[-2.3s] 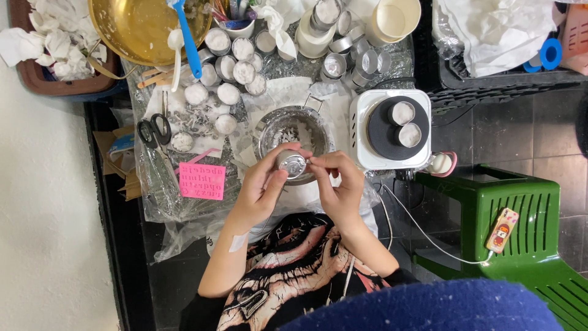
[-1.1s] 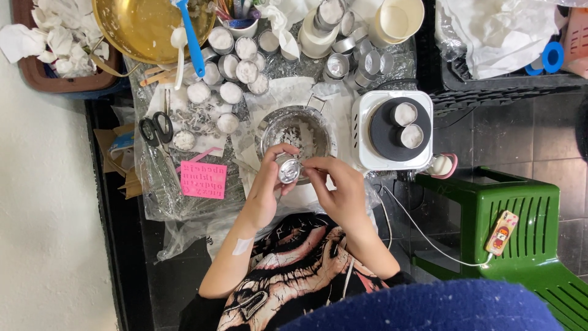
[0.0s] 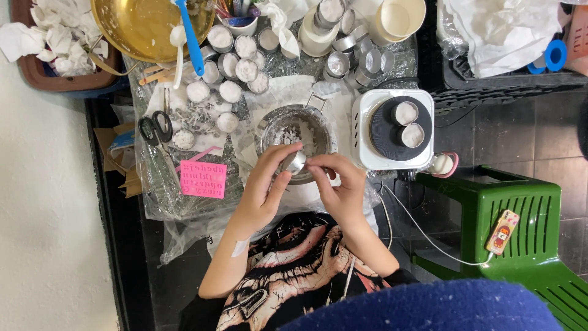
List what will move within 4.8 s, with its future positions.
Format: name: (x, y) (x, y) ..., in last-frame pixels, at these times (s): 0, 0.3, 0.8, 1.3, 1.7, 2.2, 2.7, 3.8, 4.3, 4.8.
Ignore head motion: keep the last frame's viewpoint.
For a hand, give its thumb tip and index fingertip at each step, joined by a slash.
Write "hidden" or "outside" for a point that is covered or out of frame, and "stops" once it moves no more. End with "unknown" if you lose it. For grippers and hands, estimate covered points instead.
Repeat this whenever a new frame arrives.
small aluminium tealight cup with white wax: (293, 163) (293, 161) (290, 170) (291, 171) (292, 171) (289, 161) (283, 163) (272, 164) (277, 162) (283, 174)
small thin metal scraping tool: (306, 165) (309, 163) hidden hidden hidden hidden (297, 161) (288, 170) (292, 169) hidden
left hand: (290, 171)/(298, 146) (287, 170)/(295, 146) (279, 170)/(298, 160) (281, 169)/(297, 162) (288, 171)/(296, 161) (302, 174)/(283, 147) (299, 173)/(273, 135) (268, 171)/(276, 149) (287, 173)/(282, 145) (295, 182)/(290, 162)
right hand: (311, 166)/(312, 161) (318, 162)/(319, 156) (308, 166)/(308, 161) (308, 169)/(308, 162) (305, 169)/(305, 162) (319, 161)/(301, 140) (301, 159)/(309, 158) (299, 172)/(296, 166) (302, 170)/(300, 167) (301, 178)/(299, 173)

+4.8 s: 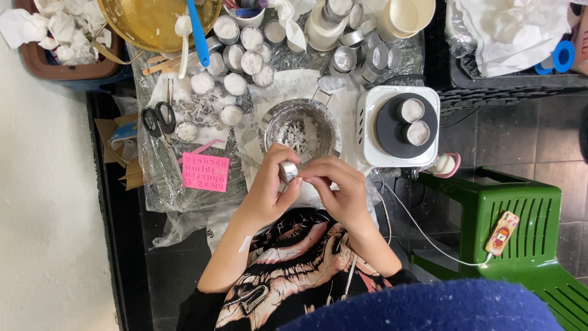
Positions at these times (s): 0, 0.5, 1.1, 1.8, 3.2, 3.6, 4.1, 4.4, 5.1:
small aluminium tealight cup with white wax: (288, 171) (289, 166) (288, 168) (282, 161) (285, 162) (275, 156) (288, 157) (296, 161) (303, 168)
small thin metal scraping tool: hidden hidden hidden (301, 167) (314, 159) (320, 163) hidden hidden hidden
left hand: (300, 180)/(295, 159) (300, 177)/(296, 153) (301, 177)/(293, 154) (292, 174)/(286, 149) (265, 157)/(294, 152) (286, 169)/(279, 143) (298, 164)/(285, 143) (302, 170)/(296, 143) (291, 178)/(303, 147)
right hand: (306, 175)/(305, 170) (311, 172)/(307, 168) (309, 172)/(306, 168) (311, 167)/(310, 162) (312, 159)/(319, 157) (313, 165)/(321, 162) (306, 163)/(308, 140) (306, 165)/(303, 152) (317, 165)/(317, 173)

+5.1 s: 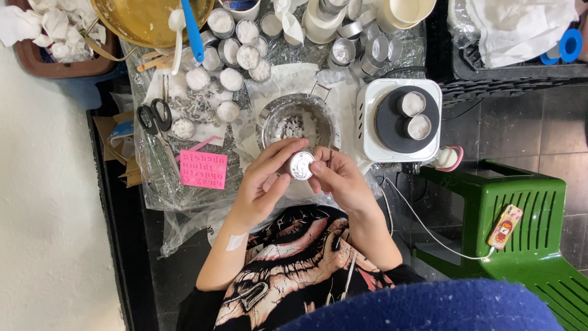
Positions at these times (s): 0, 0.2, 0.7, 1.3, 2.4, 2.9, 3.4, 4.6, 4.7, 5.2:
small aluminium tealight cup with white wax: (301, 165) (302, 166) (302, 168) (294, 150) (342, 95) outside outside stops
small aluminium tealight cup with white wax: (248, 56) (248, 56) (248, 56) (248, 56) (248, 56) (248, 56) (266, 44) (315, 156) (317, 155) (321, 161)
left hand: (289, 176)/(301, 144) (292, 177)/(302, 145) (294, 180)/(302, 148) (289, 166)/(288, 133) (282, 160)/(289, 142) (292, 144)/(292, 127) (277, 72)/(273, 40) (313, 158)/(305, 126) (314, 157)/(306, 123) (310, 158)/(318, 129)
right hand: (315, 162)/(316, 170) (316, 164)/(315, 170) (317, 167)/(315, 170) (305, 163)/(305, 151) (336, 107)/(355, 71) outside (309, 97)/(304, 87) (327, 150)/(326, 143) (328, 151)/(328, 144) (326, 157)/(327, 151)

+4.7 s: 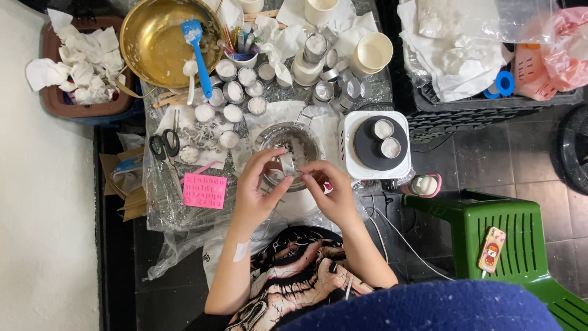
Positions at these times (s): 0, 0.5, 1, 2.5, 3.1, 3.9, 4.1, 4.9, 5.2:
small aluminium tealight cup with white wax: (286, 165) (287, 167) (288, 167) (273, 159) (273, 168) (275, 161) (281, 162) (277, 166) (278, 167)
left hand: (291, 180)/(283, 151) (288, 180)/(293, 155) (291, 176)/(298, 157) (274, 169)/(271, 141) (289, 177)/(274, 149) (289, 174)/(273, 147) (292, 176)/(274, 148) (292, 178)/(272, 154) (292, 183)/(276, 156)
right hand: (305, 177)/(304, 170) (302, 180)/(303, 175) (300, 178)/(303, 175) (306, 167)/(299, 154) (297, 176)/(300, 169) (308, 175)/(291, 157) (300, 174)/(306, 165) (309, 175)/(298, 153) (310, 171)/(308, 162)

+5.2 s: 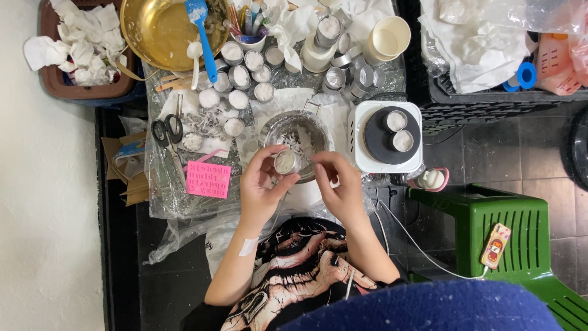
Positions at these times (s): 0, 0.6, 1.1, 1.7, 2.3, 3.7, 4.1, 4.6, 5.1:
small thin metal scraping tool: (310, 161) (304, 168) (300, 173) (299, 175) (300, 179) stops
left hand: (297, 177)/(282, 148) (284, 169)/(279, 147) (286, 169)/(286, 146) (283, 168)/(289, 146) (288, 173)/(292, 153) (280, 175)/(291, 155) (280, 175)/(291, 155) (282, 177)/(288, 157) (276, 175)/(293, 157)
right hand: (317, 165)/(316, 156) (315, 165)/(312, 141) (306, 176)/(306, 172) (305, 177)/(303, 174) (310, 182)/(308, 178) (309, 177)/(307, 176) (310, 181)/(308, 178) (308, 178)/(307, 177) (311, 183)/(308, 179)

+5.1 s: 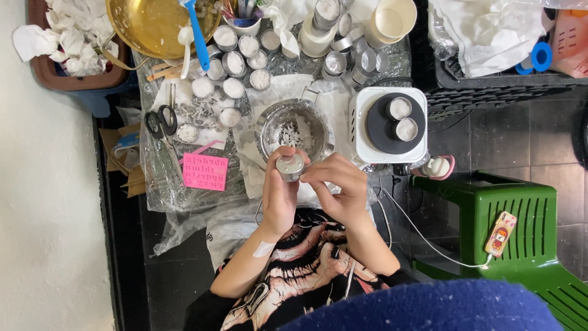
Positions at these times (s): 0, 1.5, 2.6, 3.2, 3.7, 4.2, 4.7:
small aluminium tealight cup with white wax: (290, 166) (279, 171) (277, 156) (274, 147) (273, 146) (286, 161) (298, 166)
small thin metal scraping tool: (300, 177) hidden (294, 155) (319, 155) (328, 150) (304, 163) (313, 162)
left hand: (272, 172)/(291, 152) (268, 181)/(280, 153) (265, 165)/(277, 136) (268, 153)/(275, 130) (267, 152)/(273, 130) (277, 168)/(285, 142) (288, 176)/(298, 147)
right hand: (310, 179)/(306, 176) (310, 155)/(302, 144) (312, 163)/(301, 151) (324, 160)/(323, 154) (335, 157)/(332, 150) (315, 168)/(312, 162) (322, 164)/(320, 160)

